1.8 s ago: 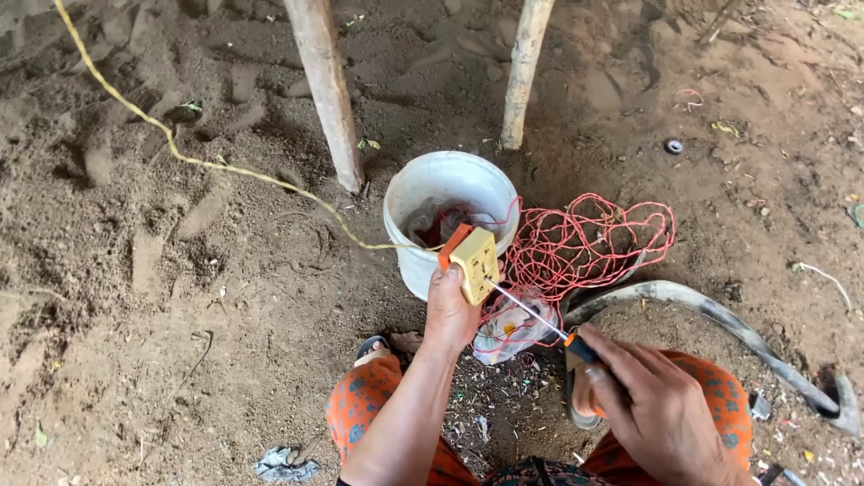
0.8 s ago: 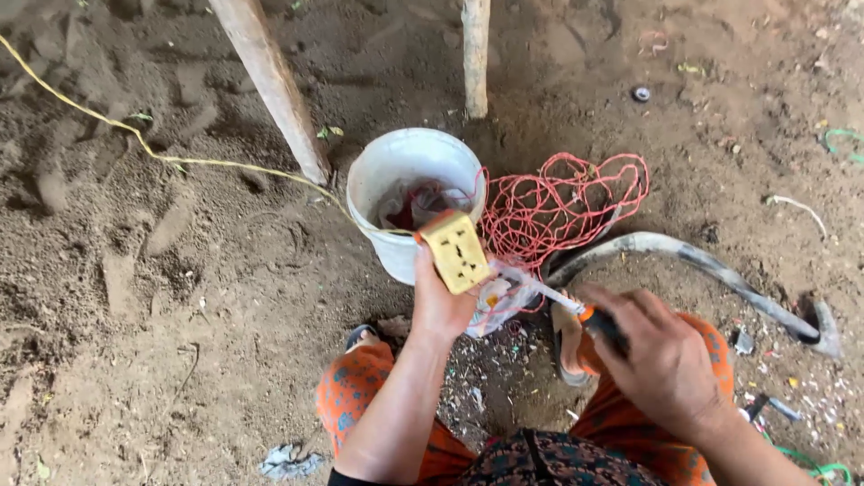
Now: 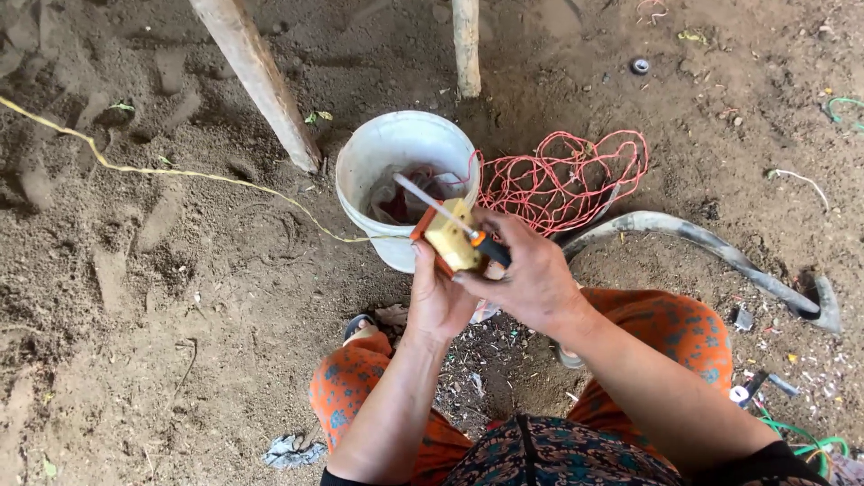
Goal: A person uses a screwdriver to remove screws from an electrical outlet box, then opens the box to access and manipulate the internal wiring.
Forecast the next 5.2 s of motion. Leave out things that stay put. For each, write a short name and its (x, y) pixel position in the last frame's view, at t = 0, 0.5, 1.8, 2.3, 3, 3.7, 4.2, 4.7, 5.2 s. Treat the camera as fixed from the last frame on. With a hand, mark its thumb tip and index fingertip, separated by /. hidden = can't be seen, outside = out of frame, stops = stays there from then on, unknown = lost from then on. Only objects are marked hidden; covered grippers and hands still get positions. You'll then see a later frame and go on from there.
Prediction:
orange and black screwdriver: (475, 236) (513, 203) (513, 213) (519, 214) (513, 205) stops
cream outlet cover: (454, 236) (490, 226) (499, 233) (504, 233) (498, 228) (497, 226) (493, 225) (491, 216) (485, 218)
orange outlet base with metal contacts: (427, 235) (436, 233) (423, 241) (418, 239) (421, 229) (418, 241) (422, 238) (416, 238) (428, 255)
yellow electrical wire: (203, 174) (221, 134) (267, 116) (254, 160) (282, 136) (264, 139) (294, 118) (280, 135) (309, 120)
left hand: (407, 241)/(460, 213) (392, 224)/(445, 204) (391, 228)/(435, 217) (382, 227)/(432, 212) (379, 220)/(425, 206) (404, 228)/(425, 212) (407, 222)/(430, 216) (404, 225)/(426, 215) (415, 231)/(443, 230)
right hand: (468, 273)/(481, 214) (510, 244)/(494, 235) (531, 233)/(508, 231) (536, 230)/(512, 232) (534, 223)/(505, 234) (538, 220)/(505, 228) (528, 229)/(503, 226) (521, 218)/(493, 219) (508, 228)/(499, 223)

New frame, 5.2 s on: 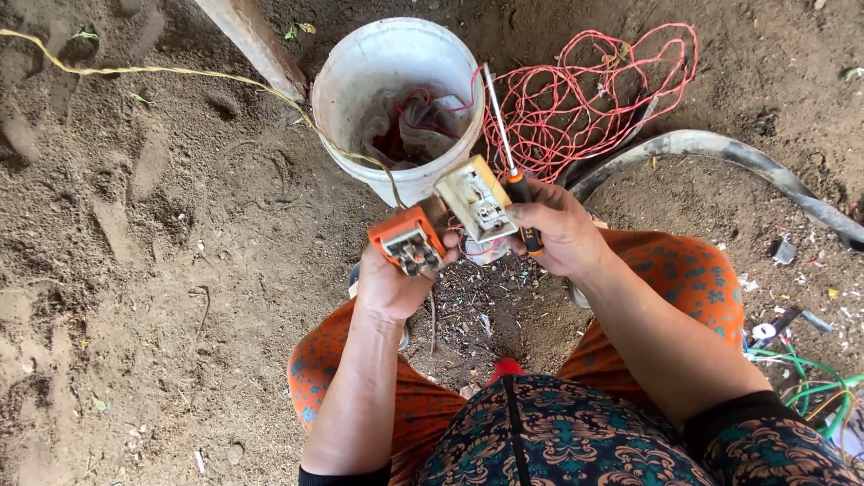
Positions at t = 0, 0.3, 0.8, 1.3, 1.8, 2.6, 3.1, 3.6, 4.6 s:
orange and black screwdriver: (514, 175) (503, 181) (557, 143) (561, 201) (525, 220) (486, 163) (467, 201) (462, 187) (461, 196)
cream outlet cover: (477, 200) (469, 206) (513, 155) (533, 202) (515, 211) hidden hidden hidden hidden
orange outlet base with metal contacts: (408, 243) (415, 238) (389, 228) (383, 245) (398, 226) (424, 232) (402, 248) (409, 230) (408, 237)
yellow electrical wire: (223, 77) (235, 76) (225, 87) (238, 100) (278, 70) (196, 78) (187, 73) (325, 96) (338, 96)
left hand: (390, 214)/(426, 210) (404, 220)/(431, 208) (378, 206)/(402, 182) (357, 222)/(395, 205) (393, 214)/(420, 198) (399, 203)/(438, 203) (339, 202)/(429, 209) (358, 187)/(434, 209) (349, 196)/(436, 212)
right hand: (506, 215)/(496, 204) (499, 215)/(485, 205) (530, 188)/(529, 167) (545, 215)/(582, 205) (516, 226)/(517, 227) (459, 199)/(449, 166) (451, 241)/(428, 190) (461, 214)/(436, 193) (444, 217)/(437, 215)

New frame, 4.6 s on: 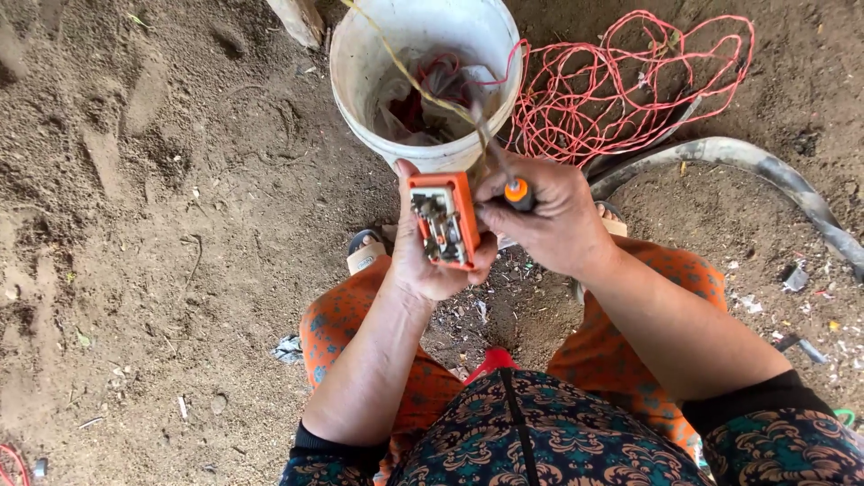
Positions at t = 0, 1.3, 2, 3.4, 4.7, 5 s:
orange and black screwdriver: (514, 188) (505, 159) (484, 184) (533, 171) (544, 145) (556, 122)
orange outlet base with metal contacts: (444, 221) (433, 189) (428, 174) (489, 163) (483, 158) (495, 148)
yellow electrical wire: (391, 57) (222, 84) (201, 108) (236, 71) (219, 71) (223, 46)
left hand: (387, 169)/(478, 199) (370, 177)/(404, 140) (408, 191)/(379, 143) (452, 183)/(375, 109) (441, 175)/(372, 114) (458, 183)/(382, 114)
right hand: (491, 208)/(485, 204) (477, 197)/(464, 163) (442, 221)/(447, 138) (494, 200)/(538, 117) (504, 202)/(505, 148) (518, 172)/(507, 153)

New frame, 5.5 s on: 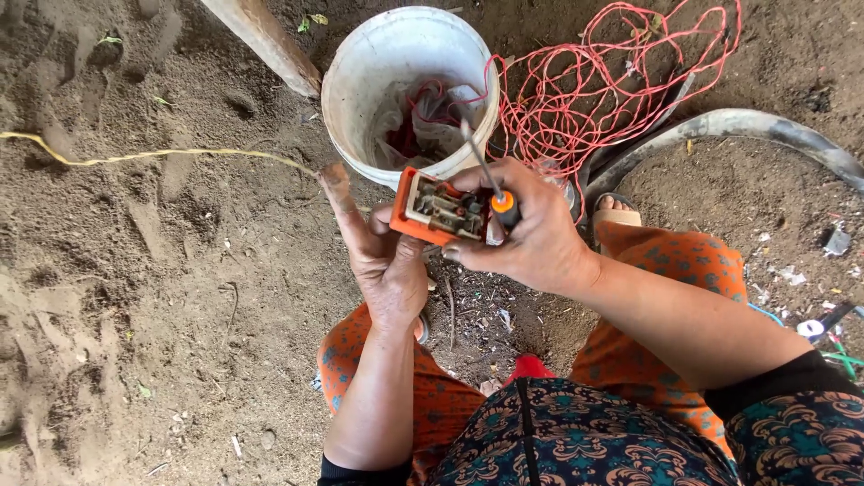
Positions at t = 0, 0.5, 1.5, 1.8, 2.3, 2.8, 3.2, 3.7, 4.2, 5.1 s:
orange and black screwdriver: (501, 200) (488, 222) (494, 190) (485, 210) (455, 209) (458, 218) (467, 191) (465, 172) (478, 152) (468, 177)
orange outlet base with metal contacts: (440, 209) (438, 212) (445, 194) (441, 198) (419, 212) (405, 215) (413, 226) (411, 220) (418, 199) (416, 207)
yellow electrical wire: (175, 151) (219, 73) (190, 137) (199, 104) (174, 192) (183, 154) (193, 116) (179, 189) (188, 128) (203, 100)
left hand: (416, 229)/(327, 185) (409, 230)/(332, 181) (387, 224)/(336, 181) (380, 223)/(334, 179) (369, 202)/(320, 163) (378, 207)/(353, 164) (384, 201)/(375, 167) (389, 200)/(394, 175) (388, 205)/(387, 170) (395, 211)/(389, 173)
right hand: (456, 242)/(467, 179) (446, 247)/(468, 190) (452, 226)/(475, 176) (447, 230)/(466, 187) (426, 236)/(438, 184) (417, 244)/(425, 197) (436, 228)/(429, 198) (430, 218)/(426, 187) (438, 203)/(444, 174) (447, 190)/(448, 179)

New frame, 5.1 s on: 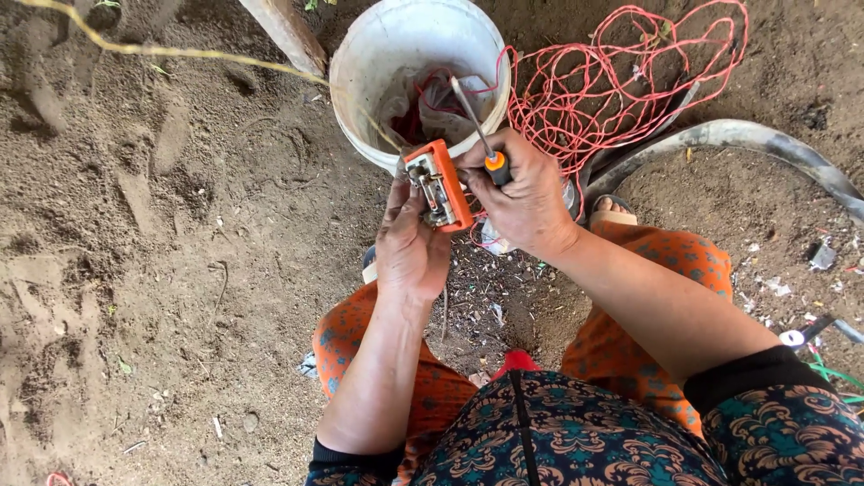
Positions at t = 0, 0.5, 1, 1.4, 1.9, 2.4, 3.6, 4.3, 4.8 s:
orange and black screwdriver: (493, 159) (486, 177) (510, 154) (513, 159) (477, 180) (506, 169) (520, 213) (504, 228) (526, 204)
orange outlet base with metal contacts: (437, 186) (433, 199) (434, 202) (437, 205) (419, 204) (407, 204) (381, 191) (381, 185) (404, 195)
yellow electrical wire: (229, 57) (200, 97) (203, 70) (199, 91) (182, 123) (240, 45) (287, 84) (252, 104) (299, 129)
left hand: (415, 189)/(411, 150) (411, 195)/(397, 152) (470, 239)/(396, 157) (478, 240)/(397, 160) (457, 236)/(366, 159) (460, 237)/(348, 168) (417, 229)/(335, 154) (425, 226)/(337, 153) (416, 248)/(399, 187)
right hand: (469, 171)/(473, 159) (466, 189)/(449, 157) (468, 201)/(467, 145) (464, 202)/(464, 155) (456, 210)/(451, 203) (481, 192)/(465, 171) (555, 237)/(529, 200) (541, 244)/(512, 216) (567, 216)/(533, 194)

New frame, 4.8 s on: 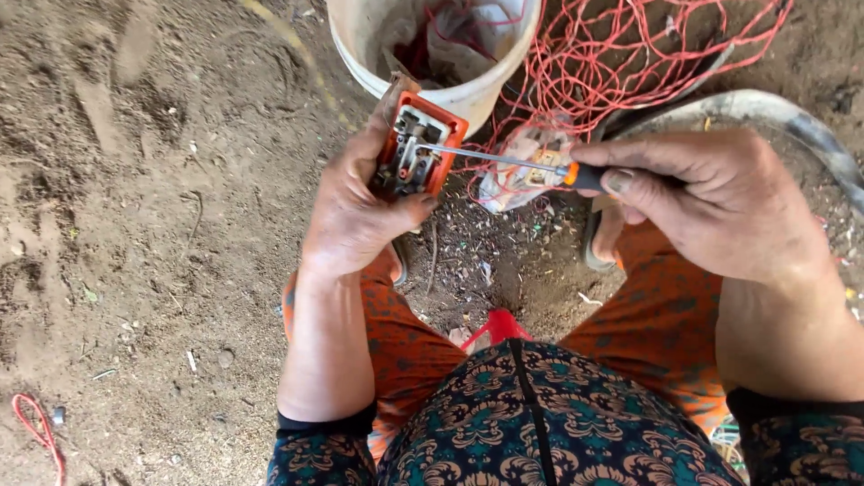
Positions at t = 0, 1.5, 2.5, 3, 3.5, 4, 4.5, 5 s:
orange and black screwdriver: (567, 171) (553, 183) (562, 176) (545, 169) (559, 157) (604, 70) (516, 73) (511, 67)
orange outlet base with metal contacts: (420, 147) (404, 150) (418, 173) (420, 166) (401, 153) (415, 140) (450, 157) (447, 147)
yellow electrical wire: (297, 47) (243, 70) (214, 44) (270, 44) (247, 42) (262, 12) outside outside
left hand: (427, 211)/(417, 137) (436, 199)/(371, 101) (422, 230)/(388, 152) (434, 218)/(407, 104) (425, 205)/(368, 123) (448, 188)/(380, 85) (484, 209)/(409, 89) (494, 207)/(425, 100)
right hand: (615, 190)/(579, 161) (584, 207)/(566, 180) (603, 182)/(576, 164) (582, 168)/(556, 155) (595, 167)/(569, 144) (551, 141)/(567, 120) (500, 155)/(478, 108) (492, 152)/(497, 125)

